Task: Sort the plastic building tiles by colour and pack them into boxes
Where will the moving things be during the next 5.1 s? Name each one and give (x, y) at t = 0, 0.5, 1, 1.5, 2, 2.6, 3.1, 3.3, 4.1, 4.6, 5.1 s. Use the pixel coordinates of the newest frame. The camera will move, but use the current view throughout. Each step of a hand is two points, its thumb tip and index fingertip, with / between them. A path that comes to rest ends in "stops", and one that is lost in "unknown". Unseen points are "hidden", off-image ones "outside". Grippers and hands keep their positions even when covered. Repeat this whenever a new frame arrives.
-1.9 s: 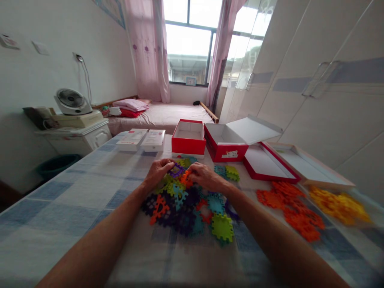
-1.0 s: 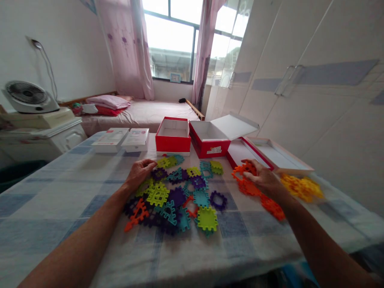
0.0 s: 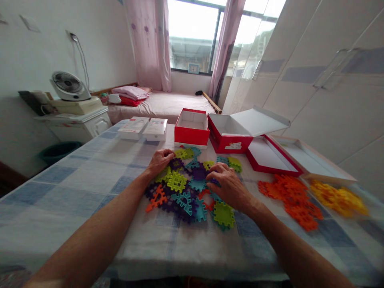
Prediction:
orange square frame tile: (206, 199) (205, 197) (167, 200) (161, 203) (165, 206) (261, 180) hidden hidden hidden hidden hidden
orange triangular tile: (157, 198) (157, 198) (157, 198) (157, 198) (159, 204) (259, 178) hidden hidden hidden hidden hidden
lime green solid square tile: (223, 214) (223, 214) (223, 214) (223, 214) (223, 214) (223, 214) (223, 214) (223, 214) (220, 168) (211, 161) (216, 159)
left hand: (176, 155)/(177, 157) (176, 155)/(177, 157) (169, 149)/(171, 152) (169, 150)/(171, 153) (170, 151)/(171, 154) stops
right hand: (209, 184)/(206, 181) (207, 190)/(205, 189) (171, 195)/(164, 194) (161, 196)/(151, 197) (162, 198)/(159, 199) (263, 175)/(254, 170) (277, 185)/(272, 176) (237, 222)/(229, 201) (223, 168)/(221, 167) (210, 165)/(210, 161) (217, 159)/(217, 158)

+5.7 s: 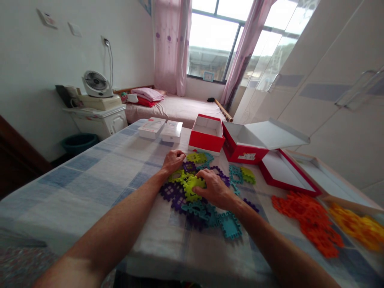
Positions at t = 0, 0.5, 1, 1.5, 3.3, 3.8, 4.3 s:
lime green solid square tile: (195, 185) (189, 172) (183, 180) (179, 184) (250, 178) (256, 183) (277, 219)
lime green lattice square tile: (192, 190) (182, 181) (176, 188) (175, 189) (252, 180) (260, 185) (283, 224)
lime green perforated tile: (177, 177) (175, 181) (174, 185) (172, 189) (250, 179) (257, 184) (279, 221)
right hand: (194, 188)/(194, 180) (188, 174)/(186, 165) (179, 181)/(184, 171) (174, 189)/(179, 169) (244, 172)/(244, 171) (256, 172)/(252, 174) (279, 208)/(266, 200)

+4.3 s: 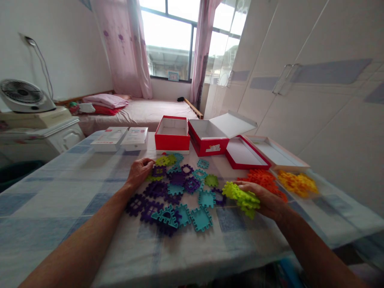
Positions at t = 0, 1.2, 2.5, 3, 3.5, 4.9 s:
lime green solid square tile: (241, 198) (219, 166) (214, 168) hidden hidden hidden
lime green lattice square tile: (244, 201) (219, 168) hidden hidden hidden hidden
lime green perforated tile: (241, 199) (219, 168) hidden hidden hidden hidden
lime green toothed tile: (211, 181) (211, 181) (211, 181) (211, 181) (210, 182) (221, 162)
right hand: (239, 188)/(230, 184) (219, 162)/(221, 159) (212, 170)/(210, 164) (211, 172)/(207, 169) (213, 189)/(204, 183) (221, 163)/(224, 157)

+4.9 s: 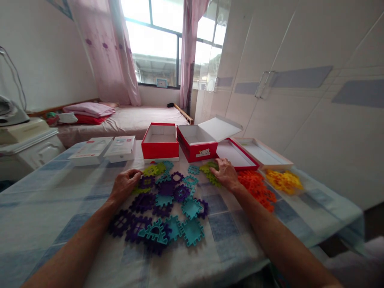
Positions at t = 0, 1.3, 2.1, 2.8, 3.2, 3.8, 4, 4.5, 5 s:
lime green cut-out tile: (154, 170) (154, 170) (154, 170) (174, 164) (207, 162) hidden hidden hidden hidden
small purple tile: (146, 182) (146, 182) hidden hidden (143, 178) (132, 174) stops
small teal solid square tile: hidden hidden hidden (164, 166) (164, 166) (164, 166) (164, 170) (158, 180) (147, 199)
left hand: (143, 173)/(144, 174) (142, 173)/(145, 175) (148, 176)/(152, 172) (152, 179)/(150, 179) (145, 172)/(145, 171) (129, 171)/(131, 165) stops
right hand: (211, 167)/(215, 161) (188, 180)/(187, 171) (156, 170)/(154, 163) (177, 162)/(175, 163) (209, 158)/(209, 152) (166, 170)/(167, 163) (166, 175)/(164, 165) (140, 189)/(147, 181) (157, 168)/(156, 167)

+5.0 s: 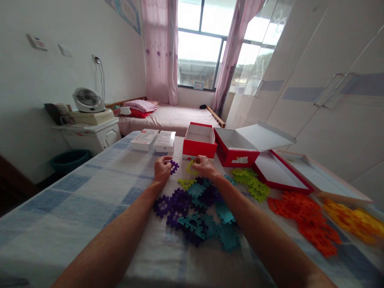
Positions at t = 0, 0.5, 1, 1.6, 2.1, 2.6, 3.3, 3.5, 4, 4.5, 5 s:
lime green openwork tile: (186, 183) (186, 183) (185, 183) (221, 163) (258, 173) hidden hidden hidden hidden hidden hidden
small lime green tile: (191, 166) (196, 166) (186, 179) (222, 161) (256, 173) hidden hidden hidden hidden hidden hidden
small purple tile: (173, 167) (175, 169) (176, 170) (176, 171) (175, 171) (185, 180) hidden hidden hidden hidden hidden
teal frame tile: hidden hidden hidden (227, 183) (227, 183) (225, 182) (213, 175) (215, 174) (220, 173) stops
teal cut-out tile: hidden hidden hidden hidden hidden hidden (202, 184) (202, 184) (202, 185) (217, 175) (218, 175)
left hand: (171, 165)/(173, 159) (174, 166)/(176, 161) (174, 166)/(177, 162) (175, 166)/(177, 162) (176, 166)/(177, 163) (192, 174)/(193, 173) (195, 181)/(200, 179) (194, 180)/(199, 177) (196, 182)/(199, 178) (194, 178)/(197, 175) (188, 173)/(191, 172)
right hand: (194, 166)/(192, 164) (196, 170)/(199, 168) (186, 185)/(185, 179) (219, 162)/(219, 158) (252, 173)/(252, 168) (223, 190)/(222, 182) (214, 183)/(208, 180) (218, 182)/(212, 180) (202, 190)/(201, 182) (222, 171)/(219, 166) (215, 197)/(211, 188)

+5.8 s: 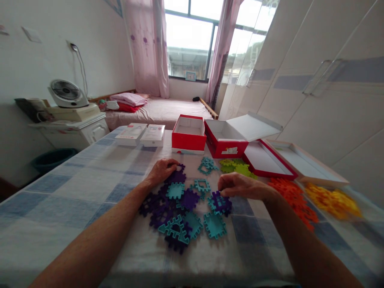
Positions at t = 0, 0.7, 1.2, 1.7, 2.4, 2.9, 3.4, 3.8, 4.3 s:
purple lattice tile: (221, 201) (229, 215) stops
teal openwork tile: (202, 186) (202, 186) (197, 182) (202, 164) (203, 163) hidden hidden hidden hidden
teal arched frame tile: hidden (195, 189) (195, 189) (195, 189) (199, 185) (198, 163) stops
teal solid square tile: (214, 205) (214, 205) (214, 205) (214, 205) (214, 205) (214, 205) (221, 190) (206, 165) (206, 165)
teal solid square tile: (215, 225) (215, 225) (215, 225) (215, 225) (215, 225) (215, 225) (215, 225) (213, 226) (212, 190)
right hand: (221, 195)/(221, 193) (220, 192)/(219, 190) (205, 192)/(197, 184) (208, 163)/(203, 163) (201, 183)/(201, 178) (214, 200)/(209, 186) (223, 186)/(222, 186) (221, 230)/(207, 215) (212, 189)/(211, 184)

